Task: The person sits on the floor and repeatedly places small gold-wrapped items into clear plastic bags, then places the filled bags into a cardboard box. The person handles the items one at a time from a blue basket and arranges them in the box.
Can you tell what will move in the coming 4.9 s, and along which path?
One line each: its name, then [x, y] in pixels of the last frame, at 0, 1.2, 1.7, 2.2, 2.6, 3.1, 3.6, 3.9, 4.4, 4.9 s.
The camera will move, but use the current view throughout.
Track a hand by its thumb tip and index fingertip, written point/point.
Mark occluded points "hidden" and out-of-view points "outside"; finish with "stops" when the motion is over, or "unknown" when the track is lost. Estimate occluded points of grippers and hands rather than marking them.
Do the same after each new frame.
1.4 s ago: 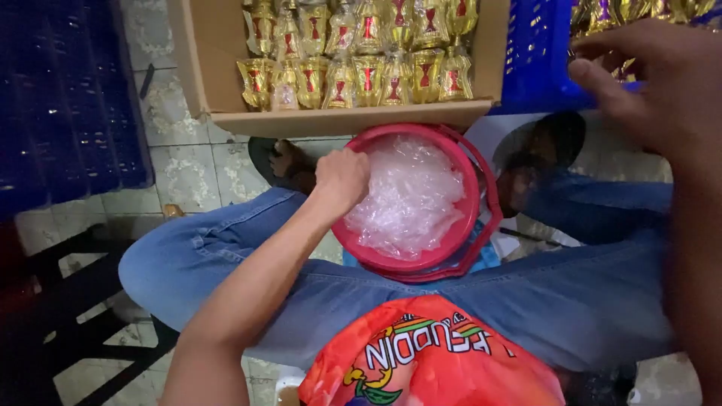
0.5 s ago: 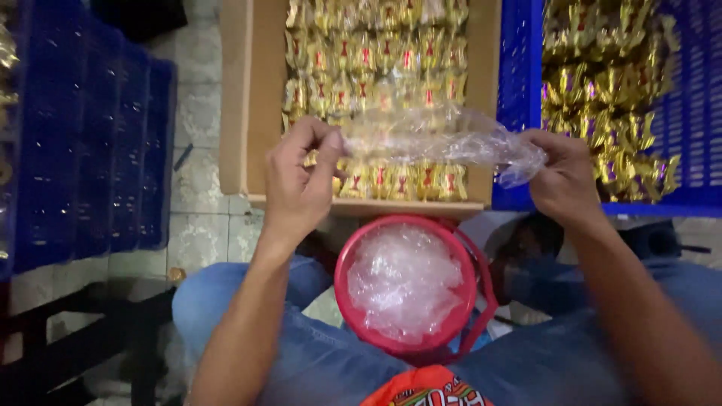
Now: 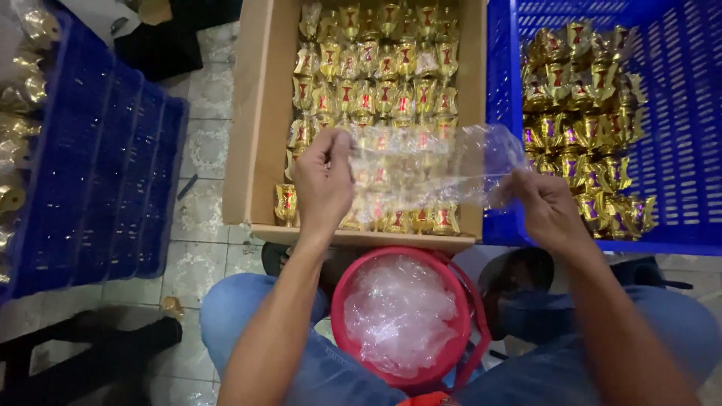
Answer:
clear plastic bag: [434, 167] [455, 172] [463, 181] [462, 163] [454, 154] [454, 168] [452, 164] [447, 166] [445, 174] [445, 182]
left hand: [339, 134]/[356, 147] [365, 120]/[377, 130] [383, 152]/[388, 167] [380, 137]/[392, 150] [356, 122]/[373, 139] [369, 140]/[380, 131] [356, 132]/[373, 137] [359, 123]/[370, 125] [358, 118]/[353, 158] [371, 138]/[372, 145]
right hand: [516, 167]/[497, 200] [534, 182]/[523, 191] [547, 194]/[546, 201] [554, 159]/[543, 180] [520, 186]/[525, 190] [556, 155]/[535, 163] [566, 179]/[558, 149] [510, 213]/[527, 178] [492, 250]/[524, 150] [506, 246]/[522, 154]

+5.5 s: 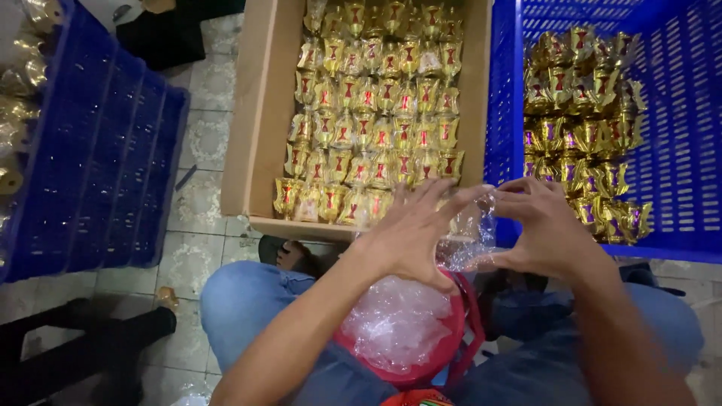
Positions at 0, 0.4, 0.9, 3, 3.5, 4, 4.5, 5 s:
clear plastic bag: [465, 228] [464, 234] [467, 235] hidden hidden hidden [436, 143] [429, 140]
small gold trophy cup with red inset: hidden hidden hidden [619, 105] [619, 105] [647, 92] [602, 89] [521, 134]
left hand: [458, 299]/[490, 190] [466, 285]/[486, 183] [460, 281]/[479, 179] unknown
right hand: [473, 270]/[470, 206] [502, 256]/[479, 211] [494, 251]/[484, 253] [606, 130]/[632, 115] [598, 123]/[630, 105] [655, 91]/[662, 93] [611, 138]/[672, 48] [533, 164]/[553, 91]

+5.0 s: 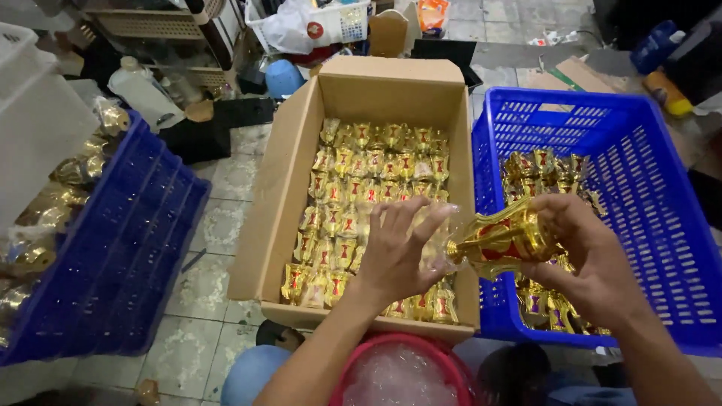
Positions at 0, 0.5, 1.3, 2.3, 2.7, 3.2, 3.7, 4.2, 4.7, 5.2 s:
clear plastic bag: [434, 242] [452, 233] [461, 239] [452, 279] [453, 287] [464, 287] [452, 259] [475, 250] [456, 211] [437, 206]
small gold trophy cup with red inset: [505, 239] [518, 229] [504, 230] [460, 248] [453, 267] [463, 272] [447, 264] [464, 263] [439, 240] [427, 237]
left hand: [445, 254]/[446, 212] [464, 256]/[458, 211] [464, 259]/[466, 214] [478, 270]/[474, 219] [467, 260]/[471, 245] [448, 253]/[449, 249] [425, 238]/[426, 209] [463, 289]/[453, 250] [443, 266]/[424, 232] [453, 256]/[423, 239]
right hand: [518, 265]/[525, 211] [537, 251]/[542, 204] [511, 252]/[522, 209] [499, 258]/[495, 246] [492, 265]/[487, 256] [489, 266]/[485, 266] [493, 258]/[490, 254] [500, 255]/[496, 233] [542, 228]/[541, 224] [439, 271]/[437, 225]

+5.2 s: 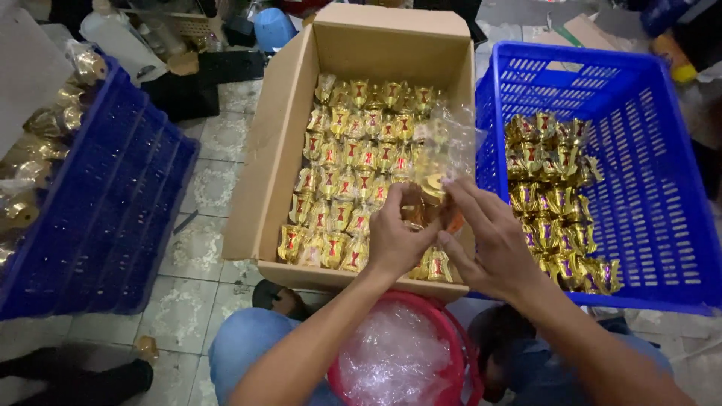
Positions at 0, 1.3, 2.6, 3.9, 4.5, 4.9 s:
clear plastic bag: [442, 164] [440, 224] [448, 224] [456, 199] [446, 184] [461, 200]
small gold trophy cup with red inset: [429, 197] [432, 225] [440, 231] [438, 205] [430, 193] [452, 207]
left hand: [457, 216]/[426, 200] [421, 210]/[419, 217] [442, 224]/[439, 222] [466, 208]/[432, 184] [457, 194]/[420, 180] [474, 207]/[434, 184]
right hand: [442, 230]/[442, 183] [453, 264]/[438, 235] [444, 262]/[439, 244] [449, 237]/[450, 230] [451, 224]/[453, 195] [479, 196]/[489, 183]

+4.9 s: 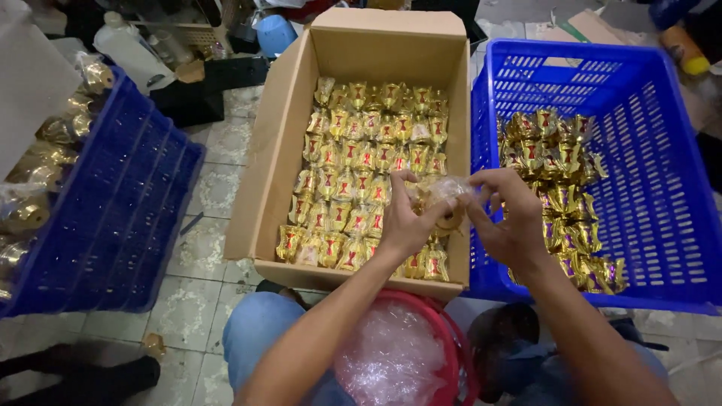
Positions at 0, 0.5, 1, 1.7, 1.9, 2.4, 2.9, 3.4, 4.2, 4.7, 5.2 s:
clear plastic bag: [443, 195] [443, 209] [446, 212] [436, 206] [436, 210] [435, 224] [428, 207] [422, 181] [404, 222] [405, 204] [399, 192]
small gold trophy cup with red inset: [434, 203] [435, 213] [438, 217] [425, 209] [424, 212] [430, 227] [422, 212] [415, 186] [402, 224] [400, 212] [395, 201]
left hand: [455, 202]/[419, 180] [448, 213]/[421, 188] [444, 213]/[423, 191] [452, 220]/[422, 182] [454, 231]/[422, 181] [443, 249]/[438, 190] [441, 228]/[424, 175] [432, 200]/[410, 149] [421, 237]/[403, 194] [421, 219]/[393, 170] [417, 207]/[379, 149]
right hand: [462, 192]/[470, 178] [467, 198]/[460, 201] [476, 204]/[465, 213] [460, 218]/[455, 211] [456, 215]/[461, 212] [449, 224]/[457, 223] [456, 211]/[448, 202] [442, 189]/[439, 176] [421, 217]/[420, 211] [419, 197]/[416, 191] [418, 189]/[410, 187]

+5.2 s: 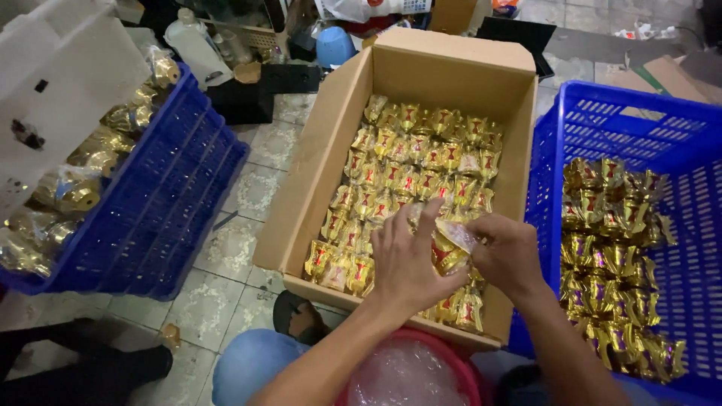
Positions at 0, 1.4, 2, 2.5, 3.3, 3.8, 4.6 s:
clear plastic bag: [451, 241] [442, 243] [453, 245] [434, 270] [451, 246] [472, 233] [456, 247]
small gold trophy cup with red inset: [444, 249] [434, 248] [442, 252] [430, 271] [444, 251] [461, 240] [452, 249]
left hand: [474, 267]/[441, 197] [465, 264]/[434, 203] [471, 272]/[444, 208] [462, 303]/[431, 236] [476, 278]/[449, 204] [489, 262]/[468, 197] [481, 275]/[455, 201]
right hand: [468, 237]/[461, 233] [456, 245]/[452, 234] [465, 246]/[457, 246] [447, 264]/[442, 259] [468, 250]/[453, 232] [486, 235]/[479, 212] [479, 245]/[470, 235]

